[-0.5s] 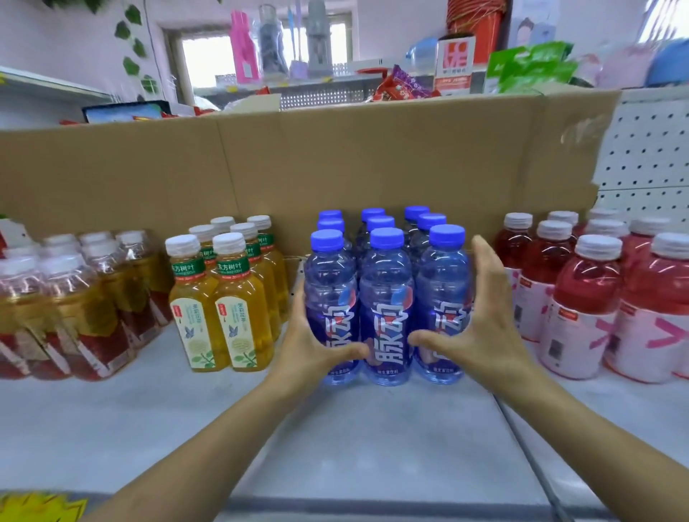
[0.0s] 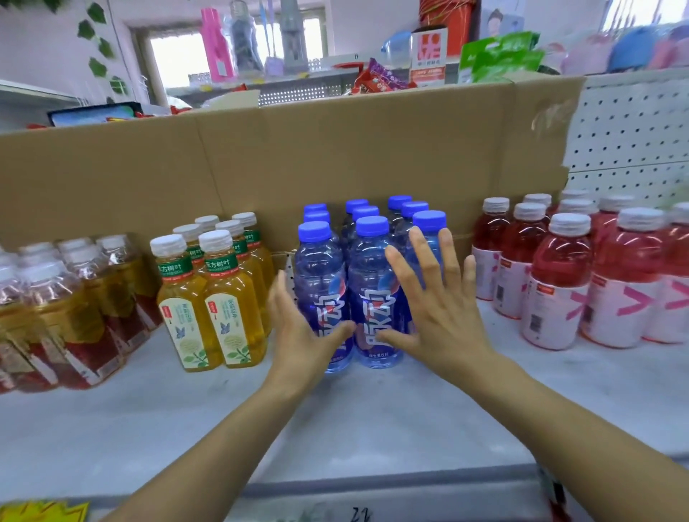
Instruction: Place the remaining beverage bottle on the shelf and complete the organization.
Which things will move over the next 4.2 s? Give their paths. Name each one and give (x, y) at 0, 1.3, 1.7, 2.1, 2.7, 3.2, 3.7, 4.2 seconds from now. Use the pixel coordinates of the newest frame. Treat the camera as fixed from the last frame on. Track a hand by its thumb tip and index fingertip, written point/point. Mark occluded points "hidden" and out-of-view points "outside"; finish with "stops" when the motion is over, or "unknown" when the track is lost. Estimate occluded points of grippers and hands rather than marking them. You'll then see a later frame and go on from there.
trio of red drink bottles with pink labels: (622, 280) (571, 282) (558, 284) (546, 281) (541, 277) (492, 289) stops
left hand: (349, 322)/(293, 270) (589, 309)/(531, 261) (582, 309)/(524, 260) (585, 304)/(510, 256) (605, 307)/(505, 242) outside outside outside
right hand: (374, 340)/(393, 248) (616, 305)/(616, 251) (615, 310)/(606, 261) (607, 313)/(605, 259) (622, 316)/(628, 251) outside outside outside

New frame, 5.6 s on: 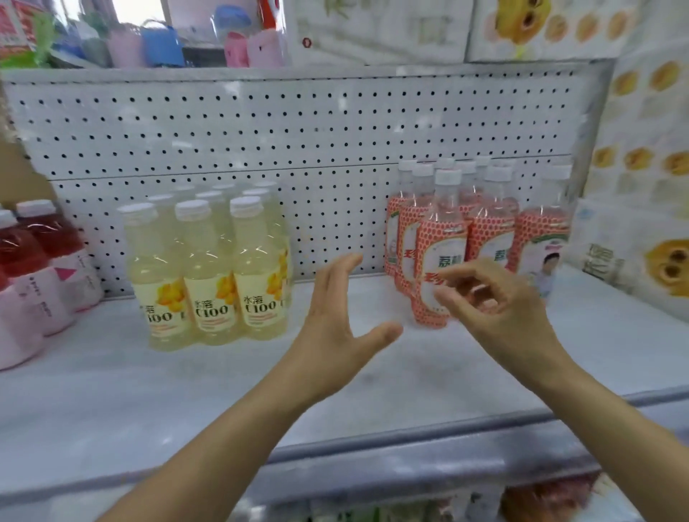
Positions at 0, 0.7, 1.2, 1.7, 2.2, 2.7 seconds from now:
trio of red-patterned lychee soda bottles: (491, 245) (457, 252) (455, 250) (459, 252) (455, 253) (452, 250)
left hand: (398, 322)/(364, 252) (462, 287)/(419, 243) (469, 283)/(414, 245) (456, 283)/(416, 250) (465, 293)/(408, 243) (464, 293)/(417, 249)
right hand: (436, 294)/(440, 277) (489, 277)/(482, 249) (489, 277)/(491, 246) (478, 172)/(459, 165) (525, 193)/(559, 126) (488, 292)/(494, 253)

